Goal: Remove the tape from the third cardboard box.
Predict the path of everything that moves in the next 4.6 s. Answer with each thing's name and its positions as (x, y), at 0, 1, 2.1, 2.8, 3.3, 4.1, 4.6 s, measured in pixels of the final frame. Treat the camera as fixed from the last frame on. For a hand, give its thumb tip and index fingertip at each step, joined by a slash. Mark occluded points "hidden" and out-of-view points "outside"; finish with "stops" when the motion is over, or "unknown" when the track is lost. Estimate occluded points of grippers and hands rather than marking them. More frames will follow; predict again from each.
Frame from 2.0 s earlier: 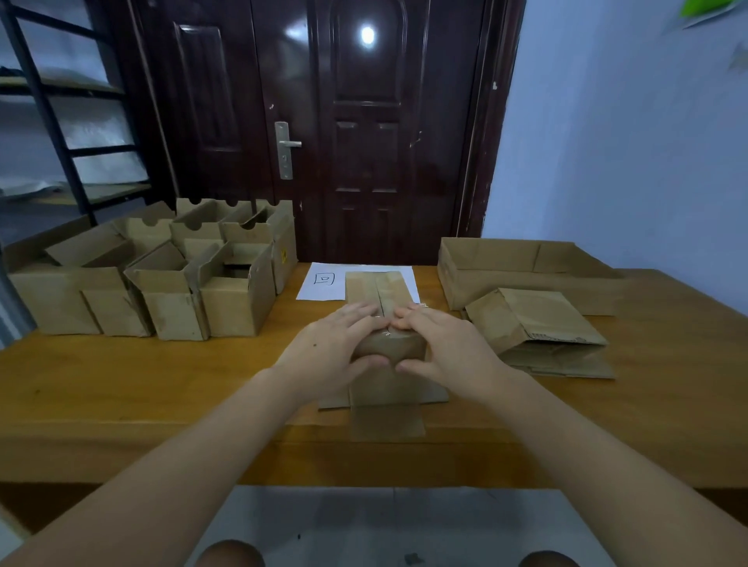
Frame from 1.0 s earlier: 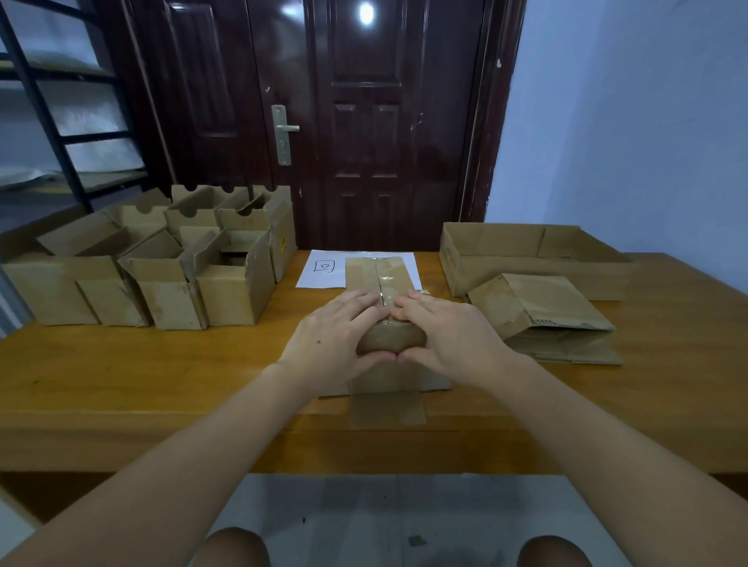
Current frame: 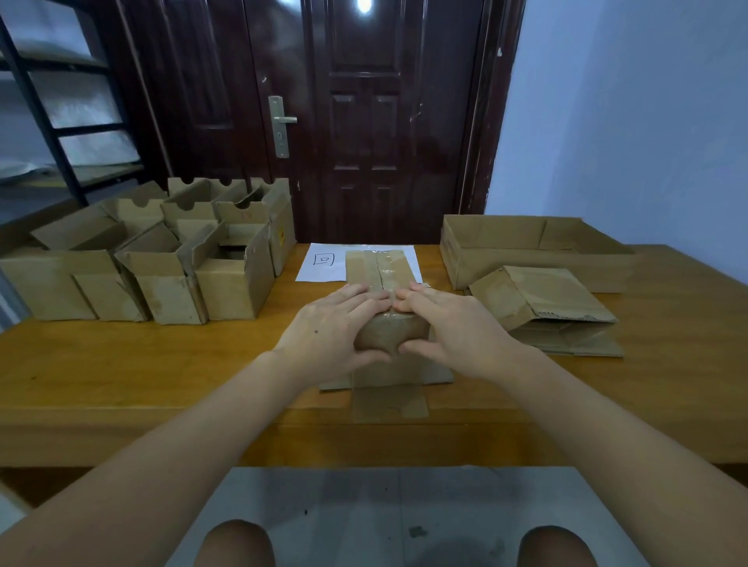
strip of clear tape: (390, 299) (390, 299) (390, 299) (389, 310) (397, 318) (391, 312) (393, 310)
left hand: (394, 351)/(388, 300) (399, 362)/(390, 294) (398, 331)/(383, 301) (386, 342)/(387, 294) (383, 335)/(392, 316) (381, 308)/(382, 298) (382, 308)/(384, 298)
right hand: (397, 343)/(391, 294) (396, 345)/(387, 298) (396, 344)/(386, 288) (394, 340)/(400, 336) (403, 341)/(405, 328) (408, 342)/(413, 324) (399, 336)/(402, 323)

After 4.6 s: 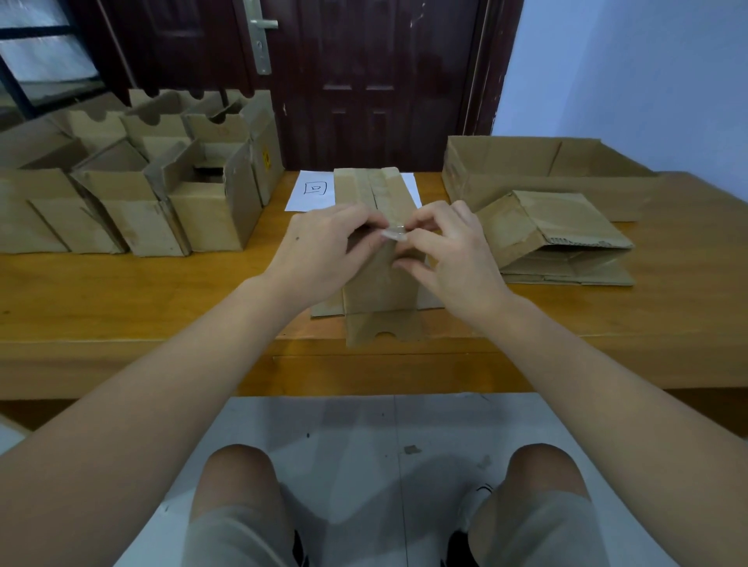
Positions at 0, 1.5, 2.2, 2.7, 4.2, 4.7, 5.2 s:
strip of clear tape: (394, 233) (385, 224) (398, 224) (375, 217) (386, 208) (395, 206) (392, 205)
left hand: (382, 230)/(383, 220) (383, 229)/(384, 226) (391, 219)/(387, 222) (366, 232)/(369, 196) (374, 205)/(374, 203) (396, 228)/(403, 221) (372, 200)/(382, 207)
right hand: (400, 262)/(404, 248) (402, 253)/(388, 219) (382, 231)/(386, 221) (383, 224)/(403, 242) (393, 212)/(393, 223) (405, 197)/(404, 212) (412, 195)/(400, 202)

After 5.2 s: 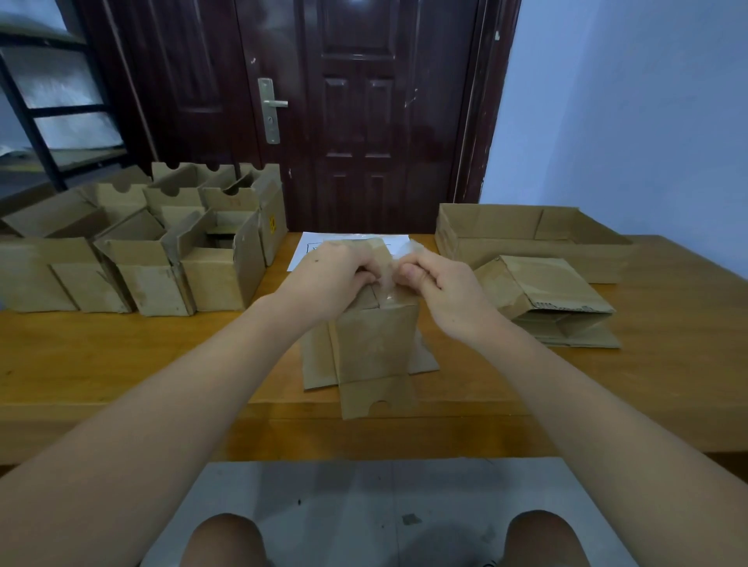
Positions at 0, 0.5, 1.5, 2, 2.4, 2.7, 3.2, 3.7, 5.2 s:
narrow taped cardboard box: (369, 323) (369, 323) (368, 329) (365, 332) (366, 329) (358, 331) (380, 353) (376, 349) (383, 346)
strip of clear tape: (387, 276) (382, 274) (378, 271) (370, 280) (376, 283) (372, 278) (392, 285) (387, 299) (388, 310)
left hand: (369, 270)/(378, 276) (366, 262)/(377, 265) (371, 272)/(373, 259) (365, 264)/(361, 265) (378, 279)/(384, 276) (344, 263)/(353, 247) (407, 298)/(353, 289) (393, 266)/(390, 267) (385, 285)/(381, 285)
right hand: (405, 267)/(394, 272) (392, 274)/(382, 267) (386, 271)/(386, 271) (353, 310)/(373, 284) (348, 324)/(376, 280) (408, 330)/(395, 279) (406, 277)/(405, 267) (401, 265)/(396, 278) (394, 288)/(395, 289)

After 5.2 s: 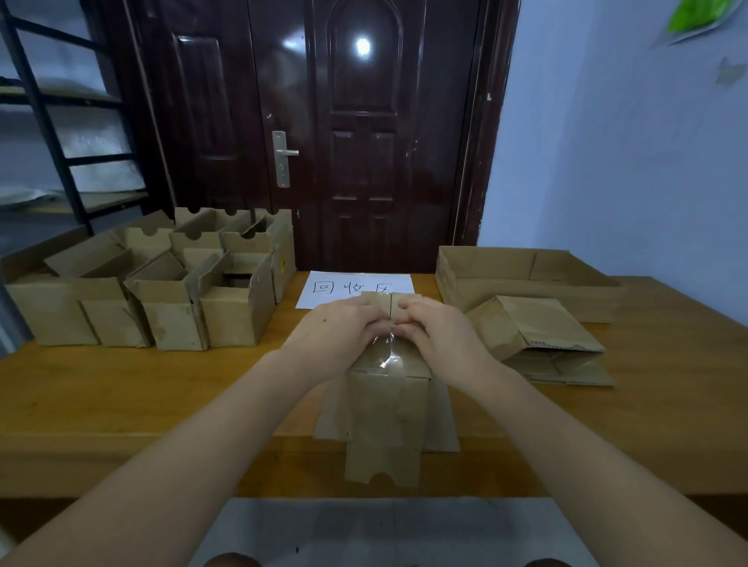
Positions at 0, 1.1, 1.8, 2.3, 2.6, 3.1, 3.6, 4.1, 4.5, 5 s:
narrow taped cardboard box: (387, 381) (388, 376) (387, 373) (388, 372) (388, 369) (394, 360) (395, 361) stops
strip of clear tape: (392, 347) (382, 339) (385, 340) (388, 344) (390, 336) (399, 336) (398, 347) (400, 363) (403, 364) (410, 356)
left hand: (389, 324)/(385, 324) (384, 318)/(374, 322) (388, 325)/(385, 320) (393, 333)/(386, 331) (390, 332)/(382, 340) (398, 341)/(399, 329) (396, 349)/(394, 346) (403, 383)/(397, 362) (397, 376)/(397, 360) (407, 367)/(397, 360)
right hand: (397, 326)/(398, 327) (390, 333)/(393, 323) (394, 328)/(396, 337) (395, 327)/(400, 338) (393, 327)/(396, 331) (403, 335)/(401, 339) (403, 350)/(404, 351) (407, 365)/(402, 352) (409, 369)/(405, 360) (414, 360)/(411, 357)

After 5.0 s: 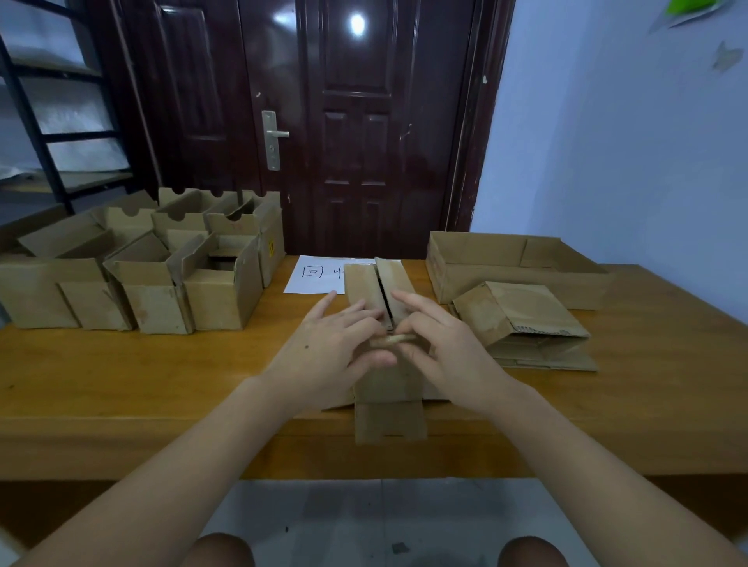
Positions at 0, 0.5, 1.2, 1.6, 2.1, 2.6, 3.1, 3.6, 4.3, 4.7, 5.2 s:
narrow taped cardboard box: (386, 346) (389, 341) (379, 336) (383, 344) (391, 362) (397, 380) stops
strip of clear tape: (395, 339) (412, 256) (457, 258) (456, 258) (454, 258) hidden hidden hidden hidden hidden hidden
left hand: (392, 351)/(383, 343) (411, 250)/(395, 274) (424, 237)/(407, 250) (380, 219)/(370, 234) (364, 274)/(361, 272) (367, 283)/(358, 294) (363, 276)/(355, 292) (376, 288)/(366, 288) (362, 276)/(360, 289) (374, 293)/(368, 287) (367, 280)/(361, 295)
right hand: (399, 343)/(396, 341) (406, 265)/(414, 251) (460, 250)/(464, 249) (445, 249)/(437, 247) (366, 275)/(359, 270) (385, 278)/(372, 279) (376, 286)/(367, 282) stops

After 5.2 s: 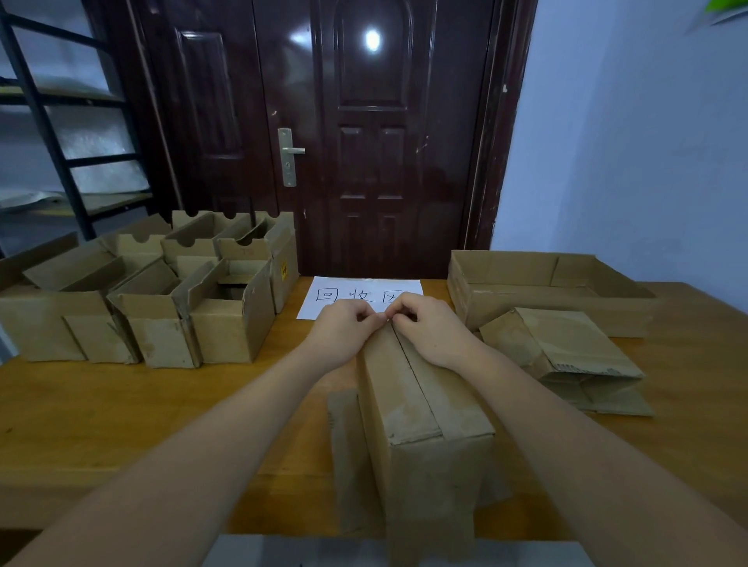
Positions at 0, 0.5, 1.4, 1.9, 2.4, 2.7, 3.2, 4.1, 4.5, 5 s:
narrow taped cardboard box: (422, 429) (422, 429) (414, 404) (395, 415) (342, 396) (367, 383) (388, 375) stops
left hand: (385, 313)/(378, 329) (376, 302)/(370, 316) (339, 342)/(334, 362) (324, 362)/(331, 366) (302, 369)/(294, 383) (361, 369)/(351, 378) (397, 377)/(390, 355) (397, 371)/(394, 364) (395, 367)/(396, 367) (403, 380)/(401, 366)
right hand: (398, 315)/(386, 318) (374, 324)/(391, 320) (410, 383)/(352, 354) (355, 431)/(336, 372) (355, 388)/(321, 356) (361, 386)/(368, 354) (404, 365)/(395, 360) (398, 365)/(410, 355) (399, 375)/(391, 361) (405, 374)/(396, 379)

